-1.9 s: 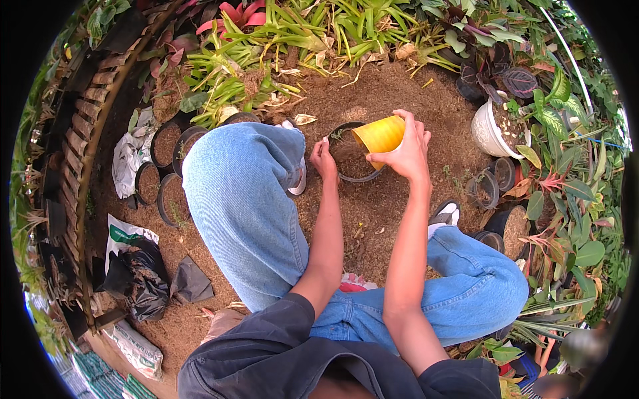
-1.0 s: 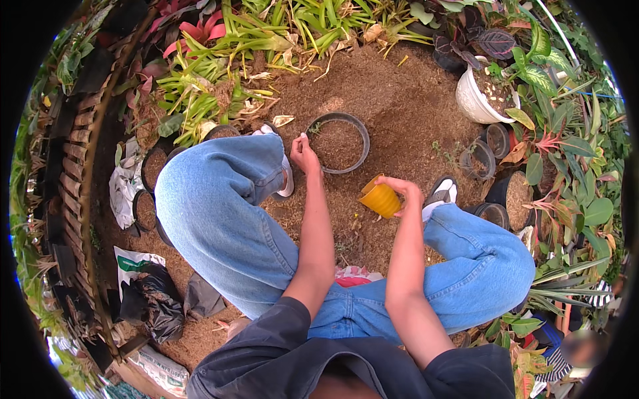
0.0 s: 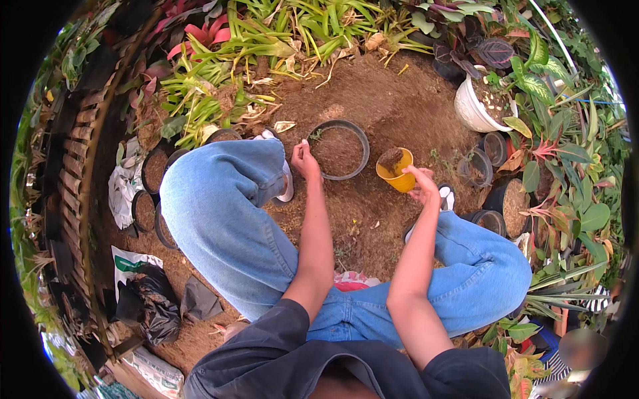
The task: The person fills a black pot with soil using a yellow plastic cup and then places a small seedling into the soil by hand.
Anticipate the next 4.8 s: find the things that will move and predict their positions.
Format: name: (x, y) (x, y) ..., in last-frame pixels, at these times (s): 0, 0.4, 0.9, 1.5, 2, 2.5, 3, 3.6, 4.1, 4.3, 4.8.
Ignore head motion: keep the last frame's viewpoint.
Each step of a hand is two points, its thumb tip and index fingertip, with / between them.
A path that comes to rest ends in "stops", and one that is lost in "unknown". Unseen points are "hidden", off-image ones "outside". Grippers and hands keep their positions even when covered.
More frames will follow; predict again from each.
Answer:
yellow plastic cup: (396, 169) (393, 143) (357, 126) (389, 107) (399, 177) (387, 174) (396, 160) (359, 149) (347, 142) stops
right hand: (403, 169)/(419, 169) (398, 148)/(424, 131) (353, 146)/(377, 108) (378, 122)/(415, 99) (392, 173)/(420, 175) (387, 165)/(407, 172) (405, 165)/(412, 159) (358, 160)/(378, 122) (346, 166)/(361, 120) (346, 167)/(360, 119) (357, 170)/(360, 120)

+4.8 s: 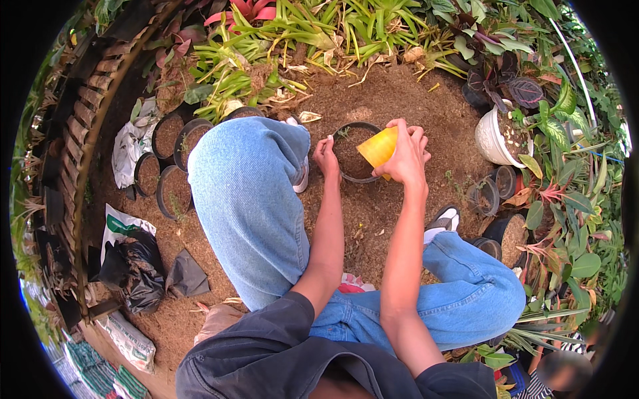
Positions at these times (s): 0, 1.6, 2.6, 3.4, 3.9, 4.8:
yellow plastic cup: (378, 148) (389, 190) (380, 125) (441, 159) (415, 179) (410, 147)
right hand: (380, 175)/(393, 128) (398, 176)/(404, 191) (376, 150)/(397, 113) (434, 160)/(466, 163) (406, 177)/(431, 184) (418, 157)/(437, 141)

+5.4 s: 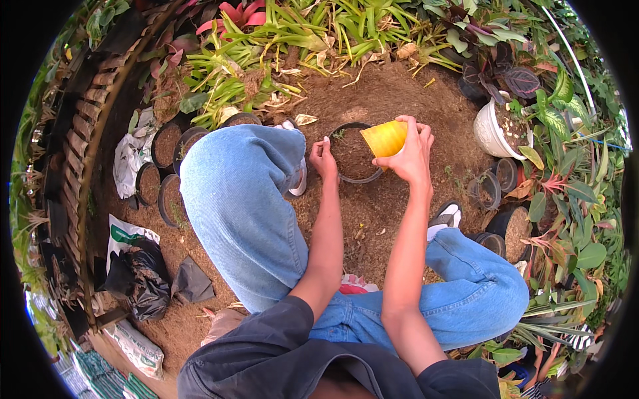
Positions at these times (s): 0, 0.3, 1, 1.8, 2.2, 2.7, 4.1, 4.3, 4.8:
yellow plastic cup: (384, 139) (381, 138) (409, 129) (418, 189) (422, 177) stops
black pot with soil and seedling: (356, 153) (356, 153) (356, 153) (355, 152) (356, 153) (373, 124) (135, 232) (152, 237) (151, 249)
left hand: (325, 136)/(329, 146) (324, 136)/(328, 145) (321, 135)/(325, 143) (315, 139)/(324, 136) (318, 142)/(329, 140) (324, 110)/(344, 106) (123, 245)/(127, 225) (143, 254)/(150, 241) (150, 271)/(157, 268)
right hand: (381, 164)/(402, 121) (383, 164)/(397, 120) (399, 153)/(430, 117) (417, 180)/(429, 160) (358, 183)/(385, 147) (371, 162)/(403, 121) (172, 237)/(154, 198) (186, 238)/(167, 202) (179, 237)/(164, 218)

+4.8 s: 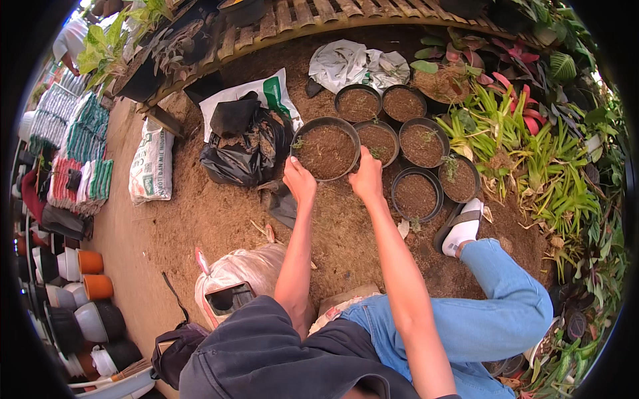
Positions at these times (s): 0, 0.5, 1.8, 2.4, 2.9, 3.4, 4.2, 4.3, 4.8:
black pot with soil and seedling: (326, 150) (310, 123) (312, 106) stops
left hand: (291, 156)/(295, 162) (285, 137)/(291, 141) (299, 123)/(299, 123) (514, 162)/(519, 161) (569, 374)/(565, 377) (502, 393)/(500, 393) (476, 380)/(478, 379) stops
right hand: (351, 172)/(359, 146) (322, 149)/(339, 128) (354, 152)/(356, 136) (540, 201)/(552, 181) (544, 388)/(555, 383) outside outside stops

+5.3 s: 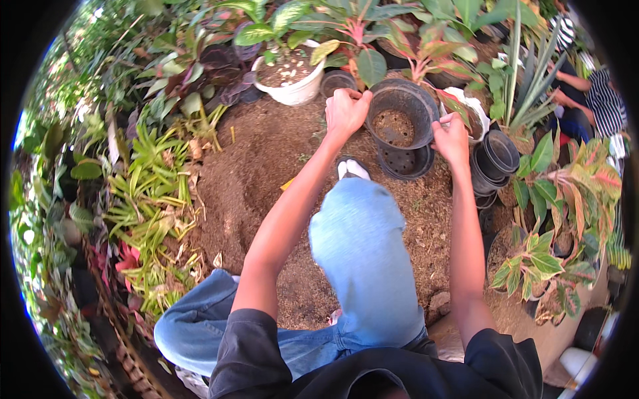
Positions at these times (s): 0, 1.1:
empty black plastic pot: (401, 115) (272, 248)
left hand: (368, 95)/(359, 98) (248, 269)/(254, 258)
right hand: (433, 123)/(442, 122) (281, 228)/(286, 230)

